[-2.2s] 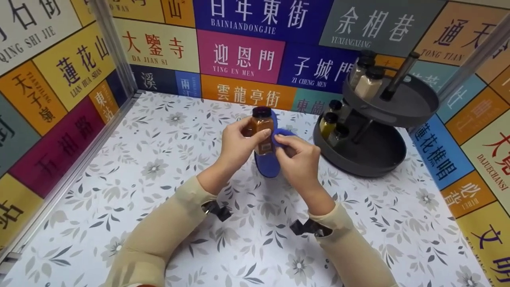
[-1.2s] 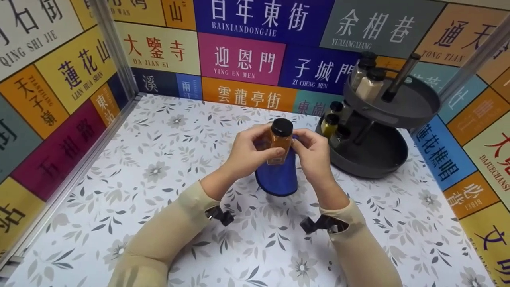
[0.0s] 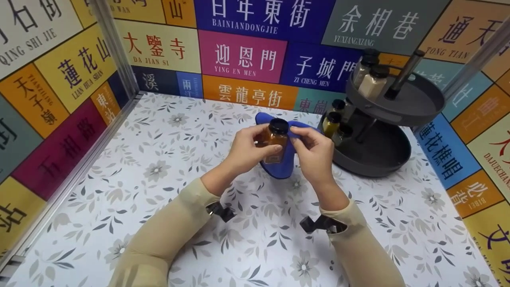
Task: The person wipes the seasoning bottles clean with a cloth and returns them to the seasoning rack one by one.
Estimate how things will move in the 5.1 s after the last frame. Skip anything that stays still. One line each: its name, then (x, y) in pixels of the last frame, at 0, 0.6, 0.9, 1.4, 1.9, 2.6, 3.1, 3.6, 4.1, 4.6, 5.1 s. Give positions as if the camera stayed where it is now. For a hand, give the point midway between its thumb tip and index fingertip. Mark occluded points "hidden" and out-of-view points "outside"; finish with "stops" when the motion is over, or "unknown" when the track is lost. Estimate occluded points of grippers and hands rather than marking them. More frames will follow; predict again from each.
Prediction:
brown seasoning bottle with black cap: (276, 141) (270, 130) (265, 124) (276, 138) (266, 128) (264, 128) (277, 138) (265, 125) (276, 135) (269, 127) (276, 133)
blue cloth: (282, 159) (265, 167) (265, 162) (287, 156) (268, 159) (267, 165) (272, 165) (270, 167) (282, 162) (270, 167) (285, 162)
left hand: (286, 135) (278, 121) (273, 116) (285, 130) (274, 121) (274, 120) (285, 130) (274, 118) (284, 129) (278, 121) (285, 129)
right hand: (295, 129) (285, 134) (284, 135) (296, 129) (282, 137) (283, 136) (294, 129) (284, 135) (299, 127) (285, 135) (300, 126)

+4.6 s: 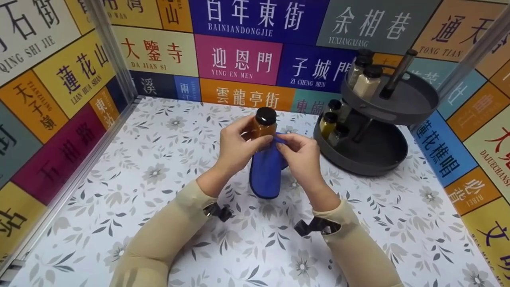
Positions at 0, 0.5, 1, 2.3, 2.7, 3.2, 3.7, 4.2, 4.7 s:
brown seasoning bottle with black cap: (265, 128) (271, 134) (268, 130) (272, 141) (274, 143) (266, 132) (271, 137) (271, 142) (263, 158)
blue cloth: (266, 167) (281, 163) (273, 169) (281, 167) (287, 157) (270, 170) (287, 156) (287, 150) (296, 141)
left hand: (273, 122) (280, 130) (276, 125) (282, 134) (285, 136) (273, 124) (279, 132) (278, 139) (268, 155)
right hand: (281, 136) (295, 127) (286, 133) (288, 133) (295, 126) (281, 136) (291, 129) (303, 121) (325, 113)

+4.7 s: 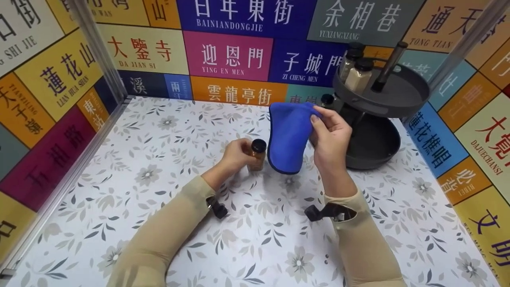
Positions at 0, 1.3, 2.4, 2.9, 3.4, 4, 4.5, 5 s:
brown seasoning bottle with black cap: (257, 155) (263, 141) (259, 135) (262, 142) (258, 135) (260, 140) (252, 129) (260, 135)
blue cloth: (288, 137) (284, 147) (265, 169) (276, 155) (266, 166) (275, 151) (263, 163) (273, 160)
left hand: (262, 152) (270, 137) (267, 129) (270, 139) (266, 129) (269, 135) (260, 122) (268, 129)
right hand: (317, 108) (303, 114) (273, 134) (283, 125) (274, 132) (282, 125) (272, 134) (278, 129)

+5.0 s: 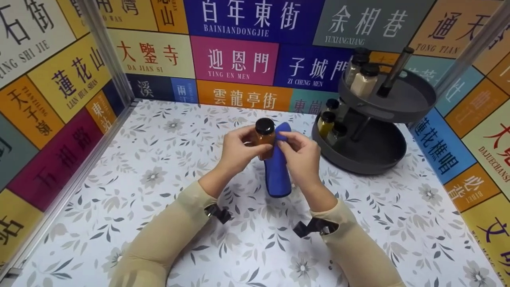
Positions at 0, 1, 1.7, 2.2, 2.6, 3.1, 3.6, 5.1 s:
brown seasoning bottle with black cap: (265, 139) (264, 133) (275, 147) (269, 144) (266, 146) (257, 157) (259, 161) (264, 131)
blue cloth: (278, 164) (268, 171) (289, 165) (281, 168) (285, 152) (292, 145) (290, 147) (271, 173)
left hand: (274, 133) (271, 127) (283, 142) (278, 138) (273, 146) (263, 156) (263, 157) (272, 127)
right hand: (283, 133) (280, 137) (290, 129) (286, 133) (300, 123) (315, 116) (312, 118) (281, 136)

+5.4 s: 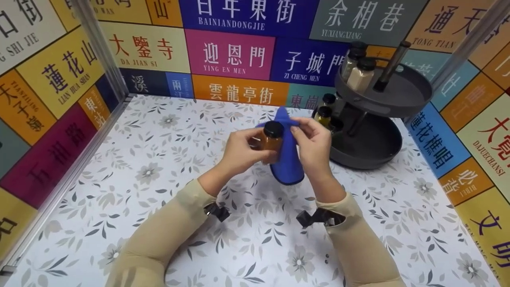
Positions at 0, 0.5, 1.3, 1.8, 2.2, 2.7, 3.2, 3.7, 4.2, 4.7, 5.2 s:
brown seasoning bottle with black cap: (272, 142) (270, 138) (271, 138) (268, 135) (269, 134) (273, 141) (262, 130) (272, 137) (276, 143) (265, 129) (272, 137)
blue cloth: (288, 154) (281, 165) (285, 151) (279, 164) (277, 164) (288, 152) (270, 164) (286, 164) (292, 159) (270, 165) (285, 152)
left hand: (279, 139) (278, 133) (280, 137) (276, 132) (277, 131) (281, 138) (270, 125) (279, 134) (284, 139) (273, 127) (278, 134)
right hand: (295, 120) (285, 125) (295, 119) (283, 124) (284, 126) (295, 119) (279, 128) (290, 125) (291, 121) (282, 129) (293, 120)

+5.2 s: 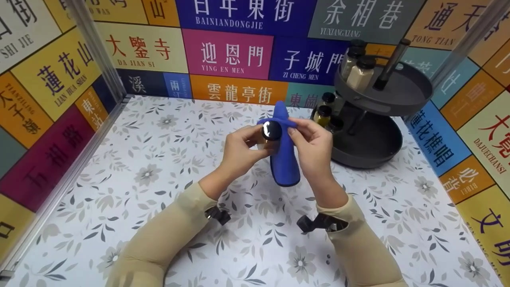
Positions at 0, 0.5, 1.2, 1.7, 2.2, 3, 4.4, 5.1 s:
brown seasoning bottle with black cap: (271, 137) (269, 135) (256, 147) (254, 153) (258, 156) (270, 141) (260, 128) (268, 139)
blue cloth: (284, 152) (276, 168) (300, 146) (296, 147) (294, 149) (290, 157) (274, 159) (277, 163)
left hand: (277, 134) (276, 133) (260, 144) (257, 146) (260, 151) (273, 139) (265, 122) (274, 134)
right hand: (293, 120) (283, 131) (316, 112) (315, 112) (311, 114) (298, 120) (279, 128) (286, 123)

